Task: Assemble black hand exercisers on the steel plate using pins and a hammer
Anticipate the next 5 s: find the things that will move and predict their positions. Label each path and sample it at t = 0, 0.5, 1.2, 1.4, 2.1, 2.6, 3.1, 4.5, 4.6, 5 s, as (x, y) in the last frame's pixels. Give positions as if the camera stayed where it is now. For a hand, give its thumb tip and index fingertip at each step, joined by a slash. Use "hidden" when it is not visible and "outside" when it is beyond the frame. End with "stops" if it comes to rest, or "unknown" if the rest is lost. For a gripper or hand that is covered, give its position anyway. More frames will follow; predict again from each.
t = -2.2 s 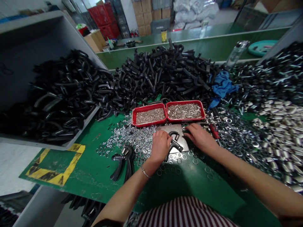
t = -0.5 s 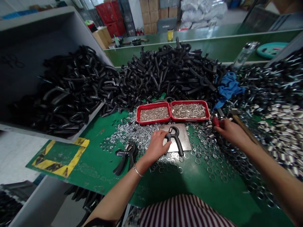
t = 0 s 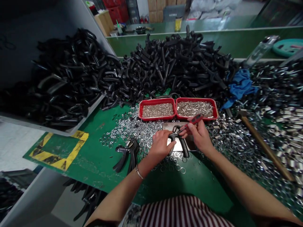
red-handled awl: (190, 124) (180, 131) (209, 131) (209, 132) (209, 133) stops
left hand: (175, 142)/(173, 133) (175, 142)/(173, 133) (167, 125)/(168, 122) (150, 111)/(151, 112) (150, 108)/(151, 108) (167, 130)/(167, 130) (177, 137)/(176, 135) (157, 108)/(156, 109) (157, 108)/(156, 109) (155, 118)/(156, 118)
right hand: (189, 124)/(190, 121) (178, 131)/(180, 128) (210, 131)/(209, 129) (192, 118)/(191, 119) (166, 107)/(166, 108) (204, 142)/(204, 143) (202, 147)/(201, 149) (177, 135)/(176, 137) (177, 136)/(176, 138) (222, 131)/(221, 127)

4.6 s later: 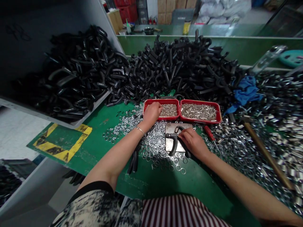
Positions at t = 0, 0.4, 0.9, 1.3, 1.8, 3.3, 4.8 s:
black hand exerciser: (177, 138) (181, 139) (181, 139) (181, 139) (181, 139) (185, 137) hidden
wooden-handled claw hammer: (265, 149) (265, 149) (240, 151) (216, 152) (208, 149) (217, 134) hidden
left hand: (162, 108)/(161, 108) (161, 117)/(162, 117) (172, 130)/(172, 131) (173, 130)/(174, 131) (175, 127)/(176, 129) (180, 140)/(178, 138) (122, 128)/(121, 129)
right hand: (181, 136)/(179, 138) (226, 135)/(225, 131) unknown

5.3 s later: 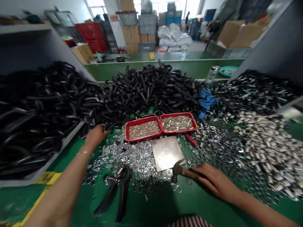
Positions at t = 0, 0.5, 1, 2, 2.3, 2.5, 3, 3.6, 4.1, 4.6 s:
wooden-handled claw hammer: (201, 178) (205, 184) stops
black exerciser handle with short crosspiece: hidden (93, 139) (115, 142) (155, 137) (146, 144) (144, 153) (155, 158) (158, 156) (159, 155) (162, 155)
silver coil spring: hidden hidden (200, 146) (185, 156) (186, 153) (183, 154) (174, 162) (177, 159) stops
left hand: (108, 133)/(104, 133) (105, 141)/(104, 142) (116, 147)/(115, 147) (160, 141)/(159, 139) (156, 142)/(153, 143) (155, 151)/(153, 149) (168, 158)/(165, 158) (167, 154)/(167, 156) (168, 154)/(167, 153) (173, 156)/(170, 153)
right hand: (201, 179)/(193, 170) (211, 132)/(212, 130) (199, 148)/(197, 146) (187, 152)/(185, 152) (189, 149)/(188, 150) (186, 151)/(185, 150) (176, 157)/(176, 157) (180, 153)/(179, 154) (181, 154)/(181, 155) (180, 154)/(181, 157)

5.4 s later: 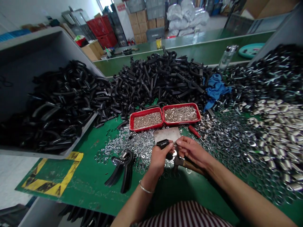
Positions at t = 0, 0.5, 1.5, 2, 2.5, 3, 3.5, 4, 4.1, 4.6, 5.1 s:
black exerciser handle with short crosspiece: (163, 145) (163, 145) (166, 140) (145, 147) (165, 143) (167, 144) (167, 141) (170, 145) (172, 147) (169, 152) (172, 143)
silver coil spring: (176, 146) (177, 145) (177, 135) (138, 132) (160, 135) (167, 141) (159, 128) (159, 131) (162, 131) (163, 134) (171, 140)
adjusting screw with black knob: hidden hidden hidden hidden hidden hidden (243, 105) (204, 119) (186, 130) (176, 142) (177, 145)
left hand: (173, 143)/(172, 142) (174, 144)/(172, 143) (174, 142)/(167, 136) (144, 136)/(146, 139) (165, 135)/(165, 136) (173, 140)/(174, 141) (165, 127)/(167, 130) (166, 129)/(166, 134) (170, 130)/(170, 134) (169, 134)/(171, 137) (176, 142)/(174, 143)
right hand: (178, 142)/(179, 145) (179, 142)/(177, 143) (175, 136)/(176, 134) (168, 148)/(167, 148) (171, 140)/(169, 139) (174, 144)/(173, 148) (239, 108)/(238, 106) (207, 118)/(204, 112) (190, 129)/(188, 122) (179, 146)/(175, 142) (178, 140)/(178, 161)

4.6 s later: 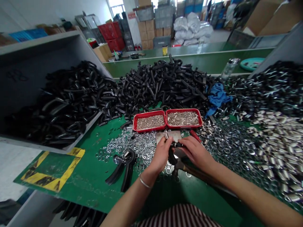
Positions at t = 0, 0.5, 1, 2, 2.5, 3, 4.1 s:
wooden-handled claw hammer: (205, 178) (205, 178) (205, 178) (205, 178) (205, 176) (206, 177) (207, 156)
black exerciser handle with short crosspiece: (171, 153) (174, 145) (173, 143) (172, 148) (170, 145) (170, 145) (172, 148)
silver coil spring: (166, 136) (174, 142) (167, 132) (171, 144) (179, 141) (179, 141) hidden
left hand: (172, 136)/(173, 139) (179, 144)/(176, 145) (171, 134)/(173, 135) (177, 143)/(176, 143) (180, 126)/(181, 127) (174, 118)/(176, 119) (173, 140)/(173, 143)
right hand: (182, 148)/(177, 144) (180, 142)/(179, 163) (176, 144)/(178, 148) (178, 148)/(175, 162) (200, 176)/(198, 172) (201, 176)/(200, 174) (199, 155)/(201, 157)

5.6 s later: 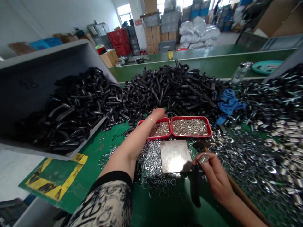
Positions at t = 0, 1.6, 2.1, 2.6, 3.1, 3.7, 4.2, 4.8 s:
black exerciser handle with short crosspiece: (196, 182) (191, 178) (187, 178) (176, 166) (176, 166) (175, 166) (177, 163) (179, 167)
black exerciser handle with hooked end: hidden (178, 157) (182, 165) (171, 154) (171, 154) (173, 151) (175, 150) (176, 153)
silver coil spring: (203, 160) (188, 155) (184, 154) (180, 153) (180, 153) (180, 153) (181, 155) (181, 157)
left hand: (165, 116)/(165, 116) (183, 162)/(180, 160) (193, 184)/(183, 162) (180, 128)/(179, 128) (178, 125)/(180, 124) (174, 152)/(174, 154) (176, 154)/(176, 155) (178, 166)/(179, 156)
right hand: (204, 162)/(199, 160) (188, 158)/(191, 163) (185, 168)/(183, 168) (188, 127)/(189, 127) (190, 126)/(189, 127) (184, 146)/(185, 150) (183, 148)/(183, 148) (212, 159)/(215, 158)

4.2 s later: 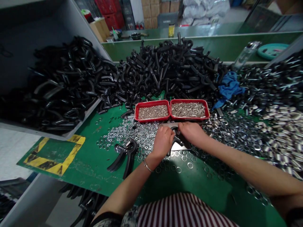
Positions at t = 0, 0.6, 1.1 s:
wooden-handled claw hammer: (225, 149) (225, 146) (209, 142)
left hand: (174, 134)/(174, 135) (176, 144)/(177, 135) (174, 143)/(170, 128)
right hand: (181, 128)/(181, 129) (207, 138)/(210, 136) (194, 137)/(194, 139)

